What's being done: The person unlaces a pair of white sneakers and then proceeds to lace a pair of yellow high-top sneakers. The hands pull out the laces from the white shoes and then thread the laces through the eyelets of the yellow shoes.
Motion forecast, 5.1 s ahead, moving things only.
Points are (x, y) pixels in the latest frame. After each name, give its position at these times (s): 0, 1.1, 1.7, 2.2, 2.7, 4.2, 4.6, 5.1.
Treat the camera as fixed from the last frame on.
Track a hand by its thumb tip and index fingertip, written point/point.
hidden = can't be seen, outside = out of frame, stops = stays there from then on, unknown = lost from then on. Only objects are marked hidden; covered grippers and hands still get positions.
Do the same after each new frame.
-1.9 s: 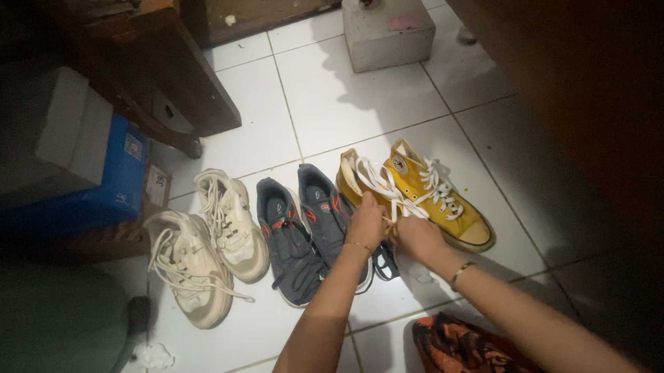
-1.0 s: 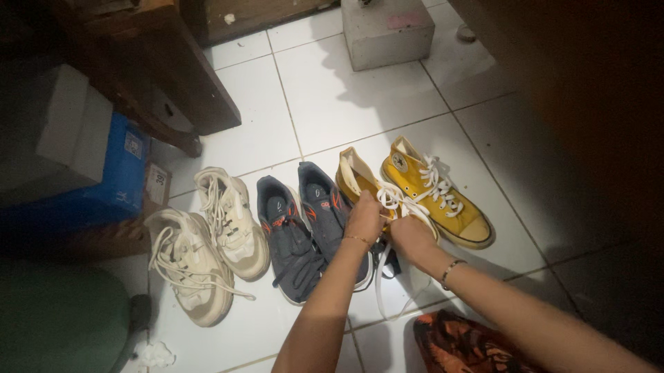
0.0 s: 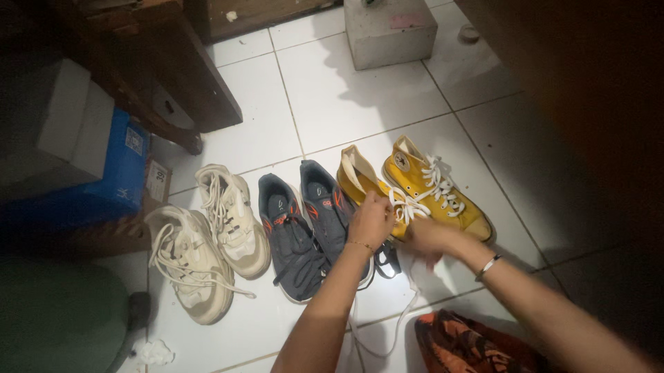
yellow high-top sneaker: (439, 197) (439, 197) (439, 197) (439, 197) (439, 197) (431, 191) (425, 198) (432, 195)
white shoelace: (408, 212) (363, 151) (362, 226) (351, 229) (353, 231) (323, 207) (316, 200) (357, 196)
left hand: (394, 216)/(389, 211) (358, 46)/(372, 65) (365, 213)/(357, 219) (404, 215)/(404, 214) (413, 189)/(408, 193) (307, 185)/(300, 183) (318, 195)/(315, 187) (364, 143)/(343, 152)
right hand: (406, 255)/(417, 256) (412, 218)/(413, 198) (377, 186)/(370, 176) (406, 248)/(417, 206) (401, 250)/(415, 210) (431, 203)/(442, 187) (422, 228)/(441, 199) (353, 224)/(356, 239)

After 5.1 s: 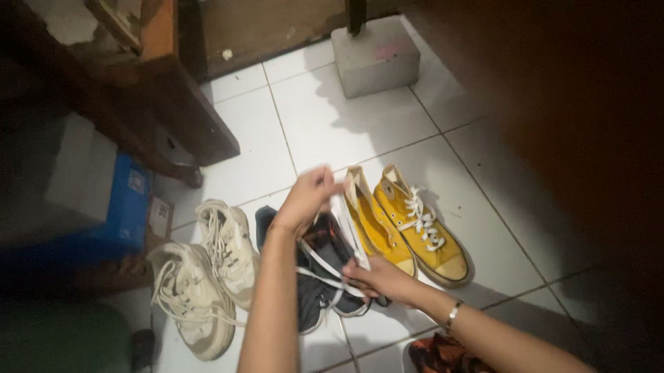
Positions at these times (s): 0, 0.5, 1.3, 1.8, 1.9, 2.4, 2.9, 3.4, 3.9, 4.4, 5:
yellow high-top sneaker: (421, 228) (421, 228) (421, 228) (421, 228) (421, 228) (427, 227) (425, 229) (427, 235) (430, 240) stops
white shoelace: (342, 249) (362, 245) (383, 217) (394, 215) (397, 212) (391, 231) stops
white shoelace: (421, 220) (421, 220) (421, 220) (421, 220) (421, 220) (421, 220) (424, 209) (427, 214) (425, 225) (425, 222) (430, 199)
left hand: (352, 186)/(333, 193) (357, 240)/(358, 250) (362, 179)/(357, 171) (387, 222)/(382, 226) (382, 227)/(381, 228) (423, 200)/(418, 188) (401, 185)/(406, 173) (374, 173)/(368, 159) (416, 219)/(409, 197) (410, 227)/(403, 214) (382, 170)/(389, 169)
right hand: (344, 263)/(347, 277) (397, 236)/(388, 248) (375, 237)/(378, 230) (391, 248)/(384, 234) (416, 234)/(413, 222) (421, 253)/(437, 224) (419, 247)/(436, 214) (447, 205)/(451, 196) (424, 215)/(407, 191) (436, 207)/(428, 203) (443, 160)/(439, 140)

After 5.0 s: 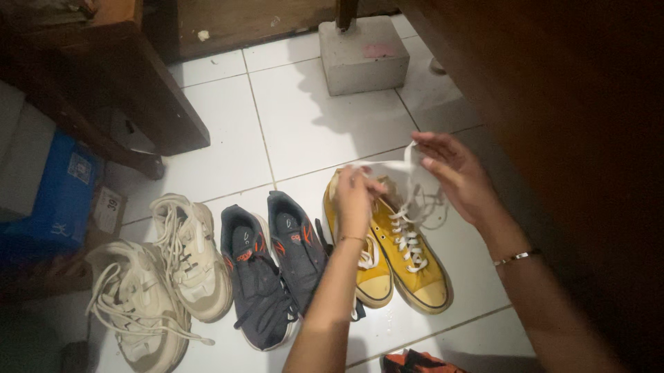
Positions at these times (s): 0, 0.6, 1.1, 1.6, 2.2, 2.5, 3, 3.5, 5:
white shoelace: (409, 207) (408, 239) (407, 231) (403, 223) (401, 220) (403, 220) (402, 215) (405, 231) (409, 225)
left hand: (359, 173)/(367, 172) (393, 215)/(397, 208) (401, 216)/(392, 191) (365, 191)/(355, 173) (361, 192)/(349, 185) (358, 197)/(346, 189) (322, 192)/(303, 179) (319, 206)/(314, 188) (370, 223)/(383, 215)
right hand: (425, 166)/(421, 144) (406, 222)/(401, 209) (417, 197)/(421, 179) (415, 198)/(416, 199) (409, 195)/(404, 206) (414, 189)/(410, 217) (492, 178)/(484, 187) (434, 210)/(435, 206) (450, 199)/(447, 197)

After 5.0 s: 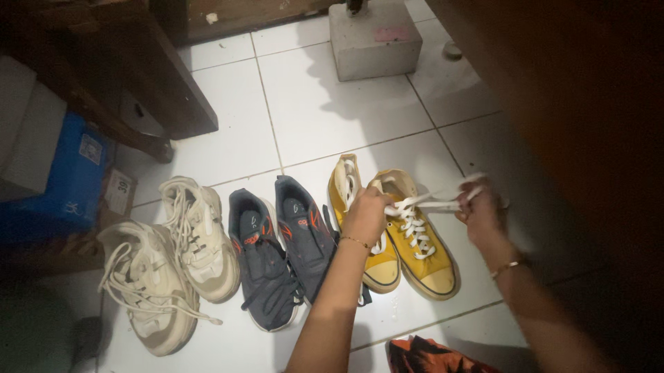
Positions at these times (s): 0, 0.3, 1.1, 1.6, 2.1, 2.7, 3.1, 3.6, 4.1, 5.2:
white shoelace: (420, 214) (420, 214) (407, 220) (416, 218) (430, 212) (416, 225) (417, 233) (422, 230) (417, 231) (399, 224)
left hand: (380, 212)/(393, 204) (377, 212)/(389, 208) (383, 215)/(388, 210) (382, 211)/(387, 211) (383, 211)/(388, 209) (386, 214)/(384, 207) (406, 208)/(397, 210) (403, 213)/(399, 216) (398, 219)/(394, 216) (289, 226)/(279, 216)
right hand: (463, 189)/(460, 187) (470, 192)/(470, 194) (406, 215)/(410, 211) (434, 210)/(440, 197) (403, 216)/(400, 211) (442, 217)/(443, 201) (409, 203)/(411, 193) (416, 195)/(419, 194) stops

